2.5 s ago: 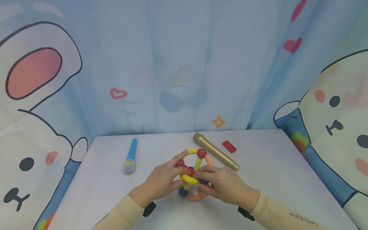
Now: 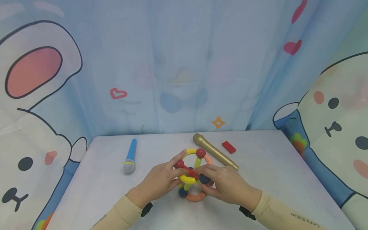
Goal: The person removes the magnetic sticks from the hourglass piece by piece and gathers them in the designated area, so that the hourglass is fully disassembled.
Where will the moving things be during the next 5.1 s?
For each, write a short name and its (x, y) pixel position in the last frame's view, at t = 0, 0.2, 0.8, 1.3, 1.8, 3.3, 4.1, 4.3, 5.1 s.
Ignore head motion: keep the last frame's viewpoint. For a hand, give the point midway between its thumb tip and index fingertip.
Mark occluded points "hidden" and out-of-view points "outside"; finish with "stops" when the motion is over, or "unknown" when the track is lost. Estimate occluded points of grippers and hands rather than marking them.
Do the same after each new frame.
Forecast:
yellow curved magnetic stick: (187, 180) (187, 180) (184, 180) (181, 180) (171, 177) (166, 176) (160, 183) (155, 188) (151, 191)
left hand: (196, 176) (196, 177) (195, 177) (191, 175) (182, 172) (181, 176) (172, 183) (168, 187) (165, 191)

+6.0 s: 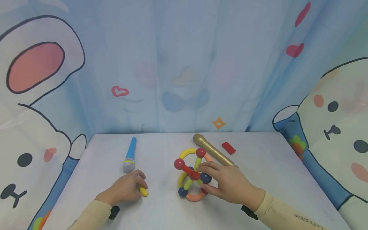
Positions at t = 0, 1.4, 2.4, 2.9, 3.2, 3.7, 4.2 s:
yellow curved magnetic stick: (186, 152) (187, 152) (186, 152) (185, 151) (183, 151) (182, 153) (179, 157)
left hand: (155, 190) (196, 164) (196, 160) (194, 160) (194, 161) (196, 161) (193, 162)
right hand: (208, 177) (214, 166) (210, 171) (210, 167) (209, 164) stops

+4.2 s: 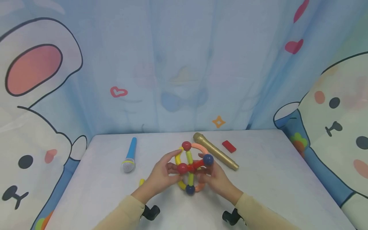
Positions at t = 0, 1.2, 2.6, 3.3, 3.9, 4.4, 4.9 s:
magnetic stick hourglass structure: (191, 169) (190, 168) (194, 175) stops
yellow curved magnetic stick: (178, 157) (175, 161) (185, 177) stops
red magnetic ball: (182, 169) (182, 171) (201, 182) stops
left hand: (193, 161) (193, 160) (199, 175) stops
right hand: (207, 163) (201, 165) (216, 170) (201, 182) stops

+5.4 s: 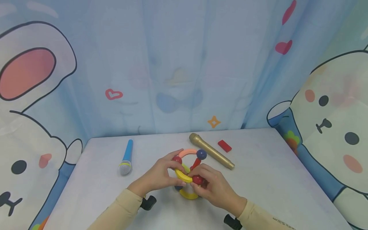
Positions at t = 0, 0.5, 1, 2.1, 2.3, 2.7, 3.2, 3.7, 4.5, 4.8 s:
red magnetic ball: (197, 180) (198, 180) (199, 179) (201, 179) (201, 179) (201, 179) (201, 179) (202, 180) stops

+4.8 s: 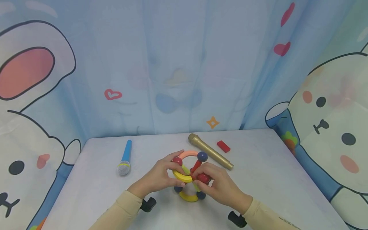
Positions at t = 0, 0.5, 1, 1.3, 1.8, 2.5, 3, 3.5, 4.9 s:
yellow curved magnetic stick: (182, 178) (182, 178) (182, 178) (182, 178) (182, 178) (182, 178) (181, 178) (182, 178) (164, 179)
red magnetic ball: (204, 178) (213, 177) (239, 173) (247, 169) (245, 166) stops
left hand: (196, 178) (196, 178) (196, 178) (196, 178) (196, 178) (196, 178) (196, 178) (196, 178) (179, 178)
right hand: (204, 178) (214, 176) (242, 171) (251, 167) (251, 164) (252, 164) (236, 152) (205, 156) (205, 157)

